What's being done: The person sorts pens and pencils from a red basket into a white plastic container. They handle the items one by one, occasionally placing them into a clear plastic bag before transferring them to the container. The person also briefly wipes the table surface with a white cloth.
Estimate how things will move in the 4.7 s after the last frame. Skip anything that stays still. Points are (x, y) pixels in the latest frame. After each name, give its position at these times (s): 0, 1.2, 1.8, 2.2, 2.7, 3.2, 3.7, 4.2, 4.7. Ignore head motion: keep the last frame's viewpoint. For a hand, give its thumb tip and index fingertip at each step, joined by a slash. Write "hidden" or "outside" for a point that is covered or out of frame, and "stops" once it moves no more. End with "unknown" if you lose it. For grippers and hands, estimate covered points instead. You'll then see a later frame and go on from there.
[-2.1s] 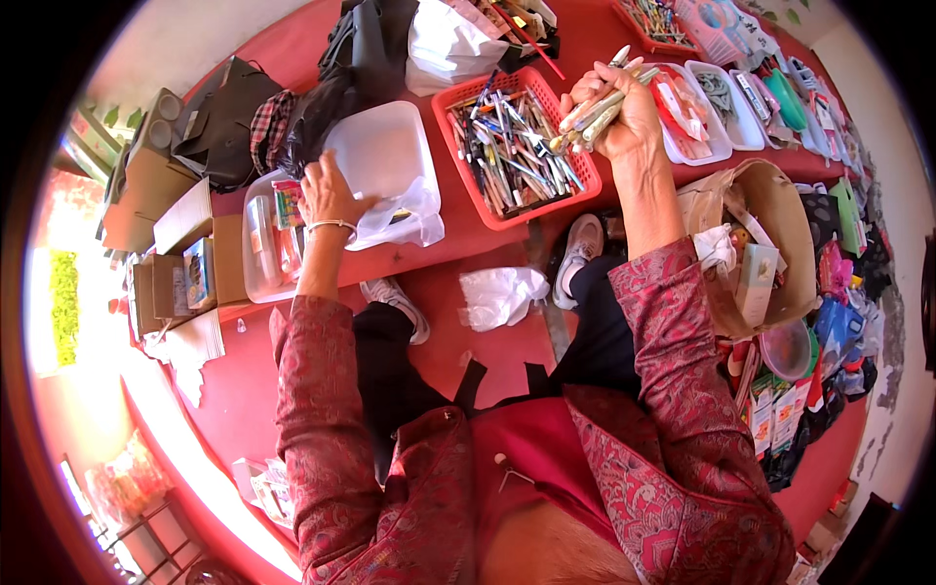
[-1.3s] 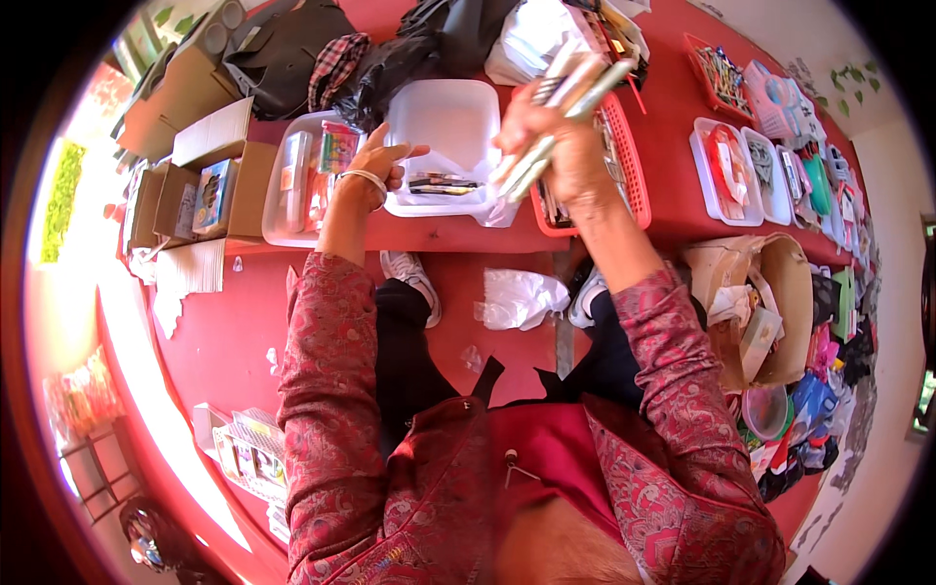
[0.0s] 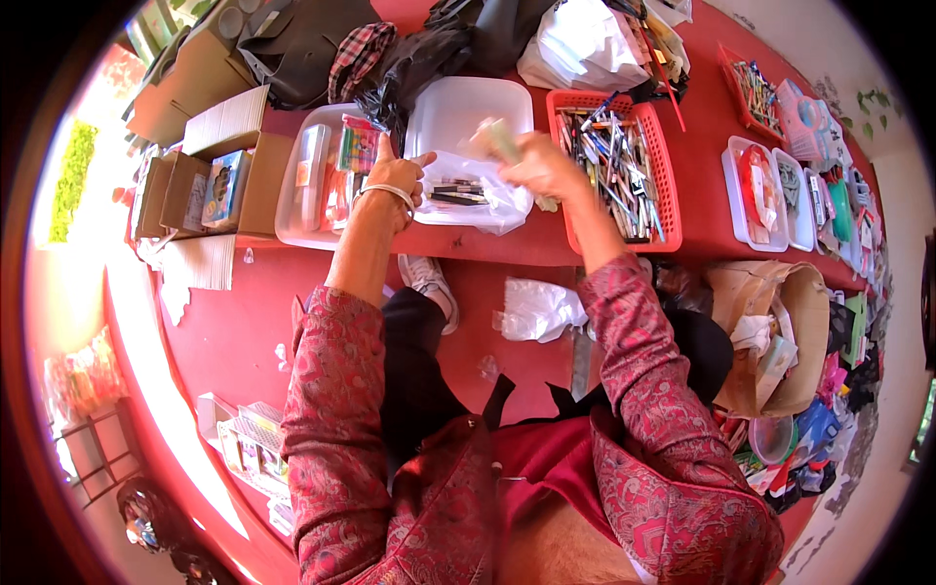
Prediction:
bundle of pale pens: (512, 154) (450, 191) (476, 196) (468, 179) (470, 195) (481, 193) stops
clear plastic bag: (468, 193) (469, 182) (467, 174) (464, 154) (469, 178) (475, 183) stops
left hand: (420, 174)/(383, 138) (418, 172)/(379, 143) (401, 155)/(394, 134) (391, 105)/(390, 90) (417, 140)/(421, 125) (416, 171)/(419, 152) (587, 355)/(598, 334) (574, 372)/(571, 349) (566, 386)/(562, 371)
right hand: (506, 172)/(501, 167) (467, 186)/(480, 171) (534, 140)/(538, 144) (537, 110)/(533, 114) (537, 173)/(528, 172) (573, 178)/(560, 165) (621, 182)/(627, 195) (570, 137)/(591, 138) (591, 161)/(591, 163)

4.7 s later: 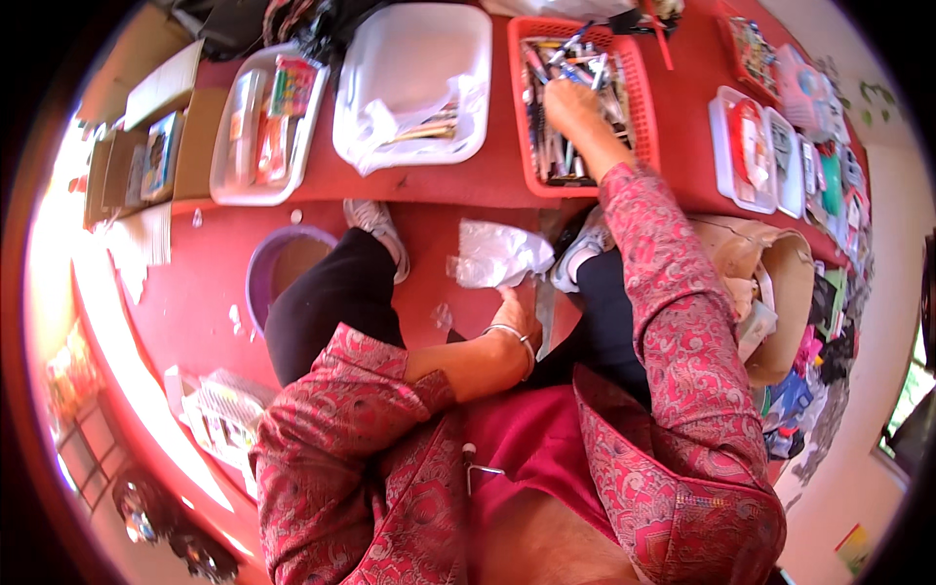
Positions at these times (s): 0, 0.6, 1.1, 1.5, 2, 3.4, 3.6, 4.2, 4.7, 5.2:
handful of assorted pens: hidden hidden hidden hidden hidden (580, 86) (610, 89) (595, 98) hidden hidden
left hand: (523, 349)/(518, 330) (517, 348)/(520, 326) (520, 330)/(516, 319) (516, 335)/(517, 320) (514, 330)/(516, 313) (510, 336)/(511, 316) (515, 333)/(513, 314) (516, 327)/(513, 315) (496, 288)/(482, 281) (450, 311)/(453, 252)
right hand: (557, 95)/(558, 98) (581, 168)/(588, 167) (652, 122)/(643, 132) (602, 87)/(621, 94) (540, 103)/(566, 93) (581, 105)/(584, 105) (618, 108)/(614, 105) (595, 128)/(601, 105) (651, 178)/(653, 177) (744, 206)/(673, 171)

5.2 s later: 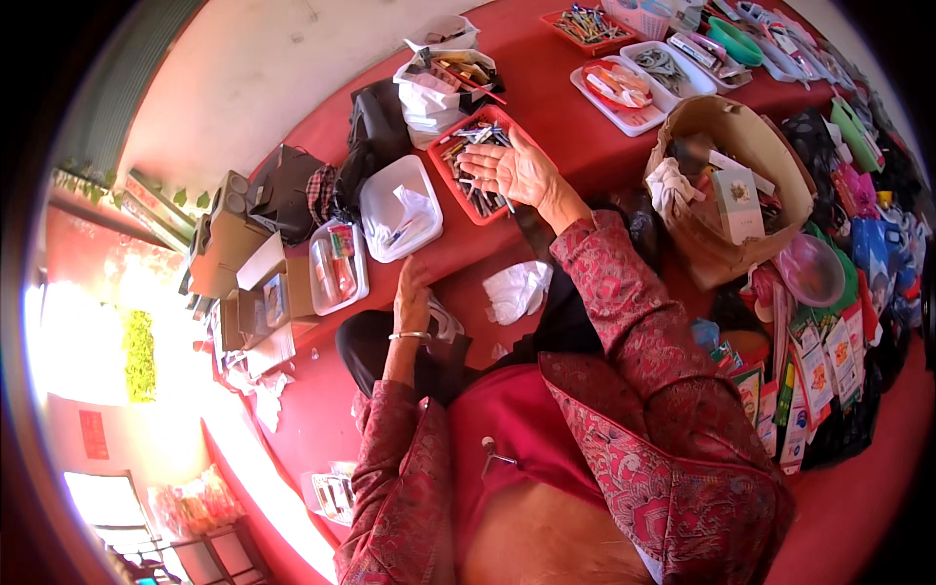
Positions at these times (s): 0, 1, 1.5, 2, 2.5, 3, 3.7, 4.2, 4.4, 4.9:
pale pink pen: hidden hidden hidden hidden (389, 161) (370, 170) (425, 167) (414, 186) (414, 183) (385, 190)
pink pen with dangling charm: hidden hidden hidden hidden hidden hidden (440, 185) (426, 184) (423, 182) (384, 185)
left hand: (426, 286)/(413, 255) (507, 262)/(503, 258) (499, 263)/(500, 261) (453, 196)/(450, 180) (395, 171)/(403, 191) (385, 174)/(393, 173) (422, 188)/(432, 189) (415, 175)/(431, 172) (413, 171)/(428, 169) (378, 177)/(386, 168)
right hand: (516, 126)/(469, 151) (494, 152)/(493, 156) (495, 167)/(494, 165) (466, 193)/(470, 190) (488, 138)/(499, 146) (490, 182)/(495, 178) (444, 173)/(447, 179) (414, 157)/(420, 165) (412, 153)/(419, 166) (400, 181)/(403, 217)

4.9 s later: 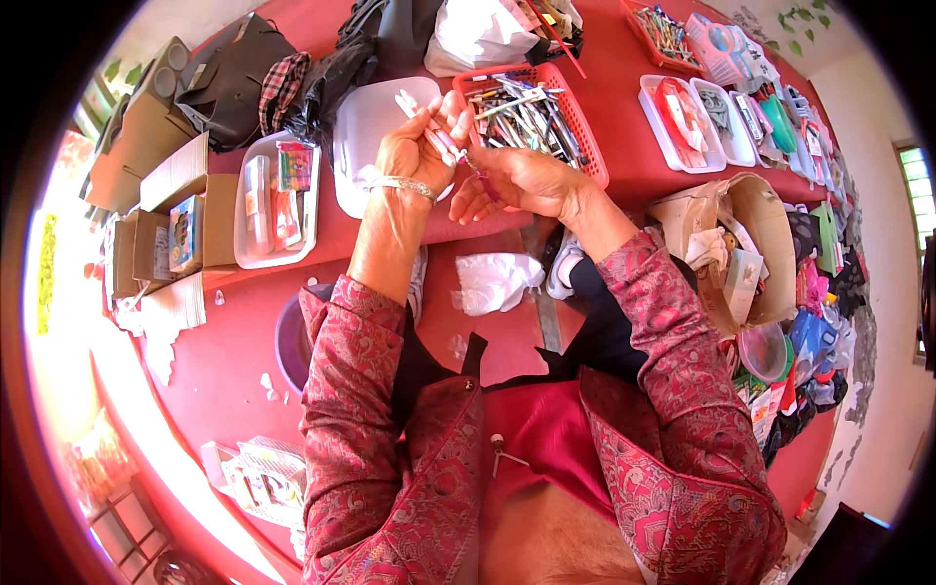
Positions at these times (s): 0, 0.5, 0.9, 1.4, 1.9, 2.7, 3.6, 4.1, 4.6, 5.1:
pale pink pen: (424, 132) (400, 129) (397, 123) (426, 119) (492, 145) (435, 146) (412, 127) (485, 151) (440, 152) (441, 149)
pink pen with dangling charm: (434, 127) (410, 122) (409, 119) (440, 119) (501, 152) (447, 150) (421, 130) (492, 157) (450, 154) (450, 149)
pink and white pen: hidden hidden hidden hidden hidden hidden (509, 130) (517, 127) (458, 148) (457, 143)
mint green pen: hidden hidden hidden hidden hidden hidden (554, 183) (554, 183) (564, 174) (575, 166)
left hand: (421, 108)/(439, 100) (399, 105)/(415, 95) (394, 102)/(410, 88) (429, 103)/(454, 82) (509, 145)/(526, 146) (457, 123)/(469, 124) (429, 110)/(442, 111) (506, 147)/(517, 157) (456, 128)/(467, 129) (450, 124)/(464, 123)
right hand: (476, 139)/(449, 190) (494, 187)/(465, 200) (503, 194)/(483, 207) (507, 217)/(491, 218) (515, 124)/(508, 131) (531, 166)/(538, 157) (552, 134)/(555, 145) (552, 83)/(543, 95) (545, 194)/(552, 201) (567, 131)/(563, 152)

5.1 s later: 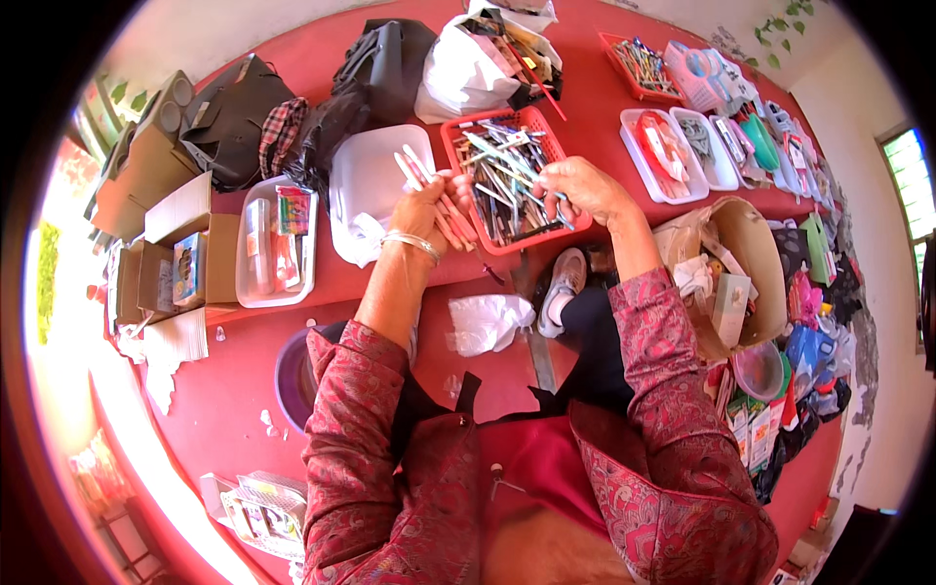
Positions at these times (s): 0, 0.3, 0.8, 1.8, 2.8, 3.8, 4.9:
pale pink pen: (427, 199) (415, 197) (472, 215) (402, 191) (439, 194) hidden hidden
pink pen with dangling charm: (436, 199) (424, 196) (481, 219) (412, 198) (446, 204) hidden hidden
pink and white pen: (442, 193) (428, 188) (490, 216) (419, 195) (445, 191) hidden hidden
mint green pen: (553, 209) (498, 160) (521, 219) (421, 187) (456, 201) hidden hidden
pale yellow-green pen: hidden hidden hidden hidden (561, 202) (489, 209) (438, 194)
left hand: (434, 175)/(448, 174) (423, 173)/(435, 171) (496, 207)/(520, 209) (423, 165)/(432, 172) (463, 181)/(474, 191) (519, 212)/(514, 215) (452, 170)/(460, 175)
right hand: (544, 177)/(542, 197) (553, 168)/(548, 171) (527, 191)/(536, 196) (525, 185)/(527, 195) (568, 138)/(569, 154) (458, 182)/(459, 194) (533, 168)/(522, 176)

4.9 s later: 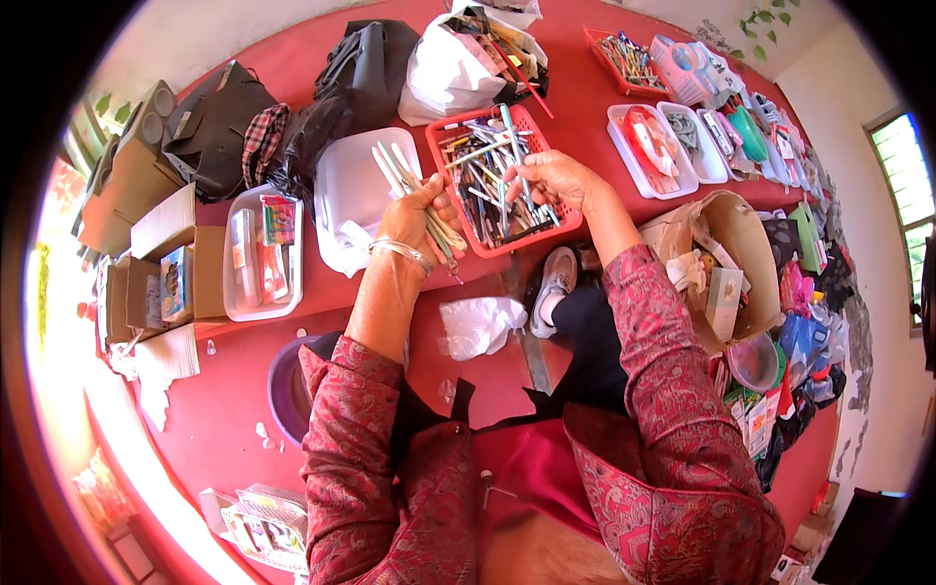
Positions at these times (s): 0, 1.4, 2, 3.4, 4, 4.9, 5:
pale yellow-green pen: (424, 200) (477, 217) (470, 221) (388, 210) (414, 211) stops
blue pen: (516, 154) (502, 183) (490, 213) (386, 191) (413, 196) hidden hidden
light blue and white pen: hidden hidden hidden hidden (504, 166) (436, 218) (435, 215)
left hand: (438, 176)/(446, 180) (497, 209)/(513, 216) (479, 200)/(501, 202) (410, 175)/(413, 184) (443, 186)/(451, 171) (445, 172)/(467, 182) (438, 172)/(458, 185)
right hand: (520, 169)/(509, 177) (491, 157)/(494, 168) (469, 187)/(493, 203) (514, 210)/(513, 209) (502, 158)/(494, 163) (482, 164)/(484, 170) (483, 155)/(483, 166)

